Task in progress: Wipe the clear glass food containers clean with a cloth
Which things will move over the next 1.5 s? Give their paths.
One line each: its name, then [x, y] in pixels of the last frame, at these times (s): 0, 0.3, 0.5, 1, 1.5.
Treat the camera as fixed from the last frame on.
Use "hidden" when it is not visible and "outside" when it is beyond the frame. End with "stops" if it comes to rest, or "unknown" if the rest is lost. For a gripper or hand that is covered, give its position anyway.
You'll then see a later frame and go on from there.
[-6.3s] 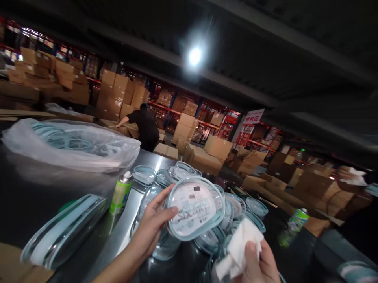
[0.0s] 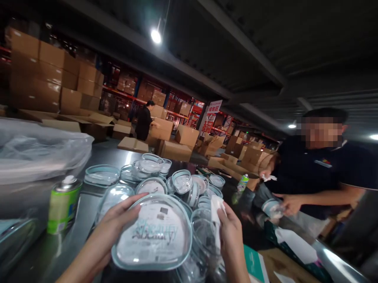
clear oval container with light blue rim: [153, 232] [156, 228] [159, 228] [149, 230] [153, 222]
white wiping cloth: hidden [221, 227] [218, 228] [191, 224] [169, 218]

